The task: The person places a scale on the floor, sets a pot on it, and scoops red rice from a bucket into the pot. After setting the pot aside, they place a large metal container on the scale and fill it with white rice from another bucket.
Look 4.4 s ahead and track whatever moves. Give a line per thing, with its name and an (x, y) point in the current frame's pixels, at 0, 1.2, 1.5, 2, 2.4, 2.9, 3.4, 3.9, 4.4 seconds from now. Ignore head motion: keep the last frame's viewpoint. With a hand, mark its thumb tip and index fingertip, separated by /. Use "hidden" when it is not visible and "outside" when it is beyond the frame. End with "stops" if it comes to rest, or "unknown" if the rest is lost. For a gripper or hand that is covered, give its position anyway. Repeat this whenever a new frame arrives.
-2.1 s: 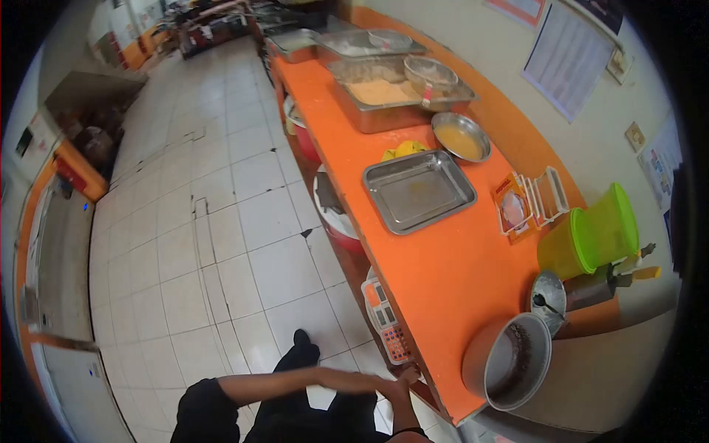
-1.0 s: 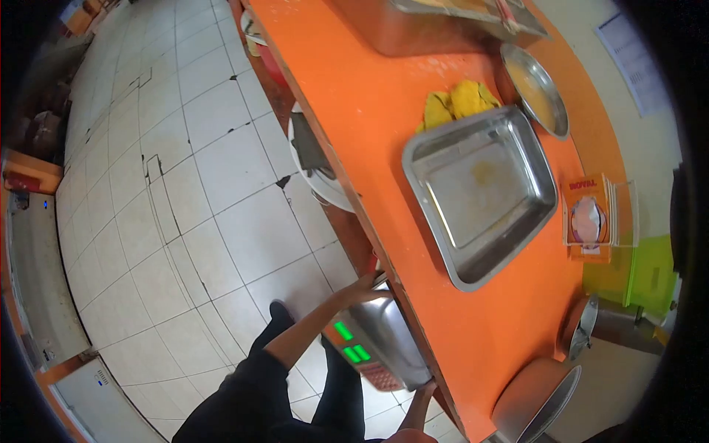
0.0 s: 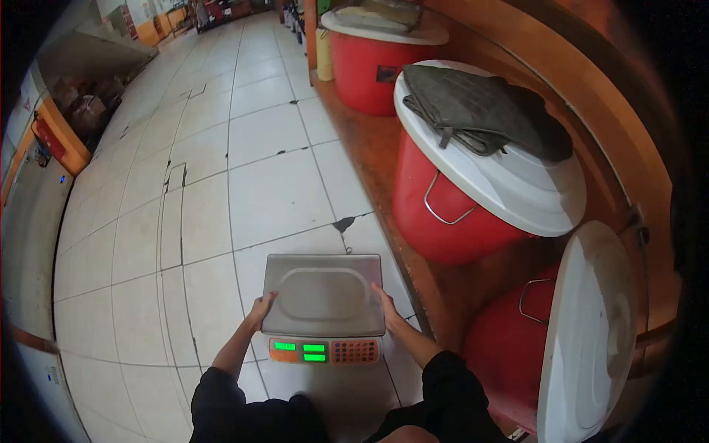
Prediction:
digital scale with steel platform and orange keypad: (323, 306) (329, 320) stops
grey metal pot: hidden hidden hidden hidden (327, 278) (331, 286) (327, 293) (331, 296) (335, 297)
left hand: (276, 292)/(274, 300) (279, 299)/(287, 301) (278, 301)/(286, 303) (276, 303)/(287, 304) (257, 303)/(240, 288) unknown

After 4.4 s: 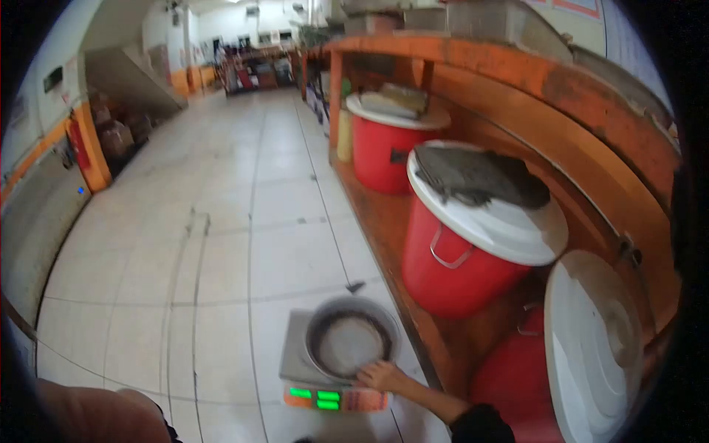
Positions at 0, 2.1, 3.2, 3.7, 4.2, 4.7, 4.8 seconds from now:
round white bucket lid: (593, 346) (593, 346) (631, 311) (627, 271) (648, 280) hidden hidden
right hand: (358, 385)/(366, 379) (392, 408)/(400, 395) unknown

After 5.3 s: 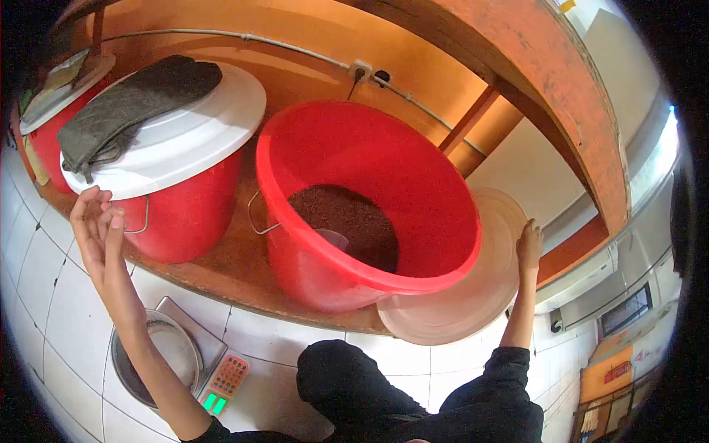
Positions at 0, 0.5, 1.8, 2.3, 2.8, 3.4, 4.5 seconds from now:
round white bucket lid: (465, 271) (478, 264) stops
translucent plastic scoop cup: (331, 240) (331, 240) (313, 244) (356, 205) (343, 267) (308, 194) (139, 344)
left hand: (114, 213)/(94, 185) (275, 227)/(264, 187) (369, 279)/(346, 255) (368, 277)/(345, 255) (367, 278)/(345, 254) (365, 279)/(345, 244) unknown
right hand: (529, 232)/(530, 222) (475, 231)/(477, 209) (316, 263)/(298, 238) (366, 227)/(345, 208) (340, 278)/(326, 270) (335, 182)/(311, 189) (131, 337)/(140, 331)

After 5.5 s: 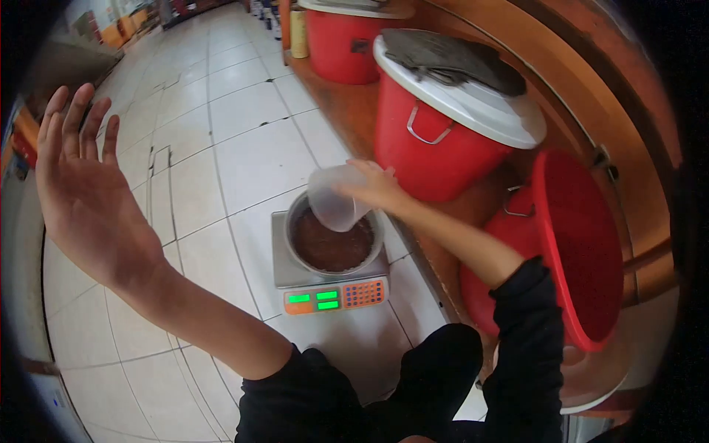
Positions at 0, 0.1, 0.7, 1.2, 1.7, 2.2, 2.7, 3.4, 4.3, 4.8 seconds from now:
translucent plastic scoop cup: (339, 196) (363, 184) (568, 247) (530, 307) (527, 245) (578, 198) (482, 152) (366, 186) (357, 193) (345, 193)
left hand: (43, 153)/(66, 90) (71, 111)/(103, 54) (375, 47)/(354, 33) (354, 48)/(337, 37) (382, 43)/(373, 48) (327, 36)/(329, 43) (161, 69)/(183, 61) (53, 158)/(75, 108) (76, 131)/(98, 90) (87, 127)/(107, 85)
right hand: (340, 193)/(351, 165) (383, 149)/(371, 166) (561, 251)/(570, 234) (511, 307)/(510, 295) (538, 245)/(526, 244) (604, 212)/(578, 207) (529, 146)/(491, 147) (359, 200)/(372, 164) (358, 197)/(370, 163) (353, 224)/(343, 186)

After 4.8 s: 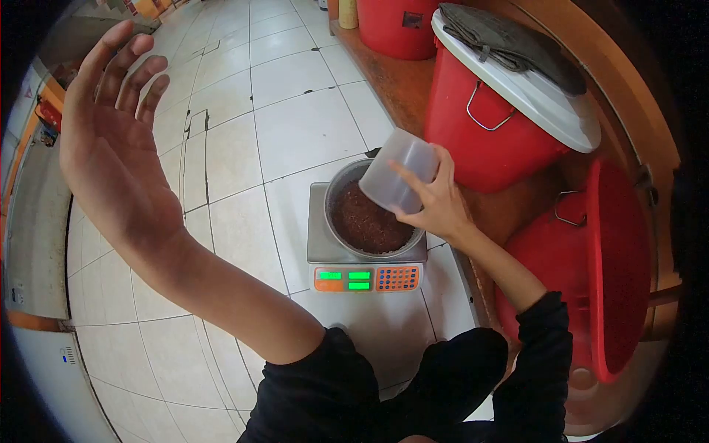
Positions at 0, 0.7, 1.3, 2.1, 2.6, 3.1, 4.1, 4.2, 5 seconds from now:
translucent plastic scoop cup: (398, 172) (398, 175) (466, 138) (576, 297) (576, 241) (604, 164) (411, 166) (410, 167) (404, 170)
left hand: (85, 79)/(120, 33) (87, 72)/(123, 27) (166, 12)/outside outside outside outside (47, 94)/(97, 41) (52, 90)/(102, 38) unknown
right hand: (402, 206)/(397, 163) (397, 192)/(407, 150) (523, 133)/(482, 133) (568, 287)/(582, 277) (591, 238)/(580, 237) (644, 142)/(604, 137) (413, 154)/(425, 131) (411, 154)/(425, 134) (406, 161)/(420, 135)

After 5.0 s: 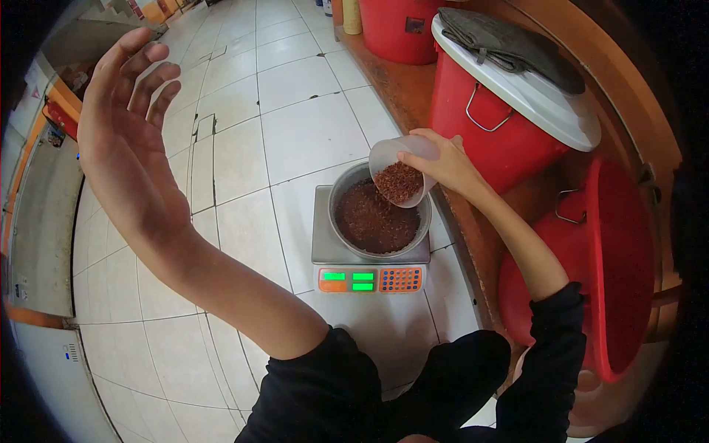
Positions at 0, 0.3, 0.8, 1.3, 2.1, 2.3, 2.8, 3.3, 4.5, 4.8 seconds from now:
grey metal pot: (379, 212) (379, 212) (379, 212) (379, 212) (379, 212) (379, 212) (378, 211) (278, 233) (329, 293) hidden
translucent plastic scoop cup: (403, 169) (406, 166) (408, 166) (644, 262) hidden hidden hidden hidden hidden (619, 319)
right hand: (404, 160)/(419, 135) (408, 157)/(423, 132) (411, 153)/(425, 131) (644, 316)/(642, 277) (635, 284)/(645, 274) (551, 325)/(555, 310) (422, 225)/(430, 218) (327, 232)/(330, 215) (579, 373)/(583, 367) (577, 439)/outside

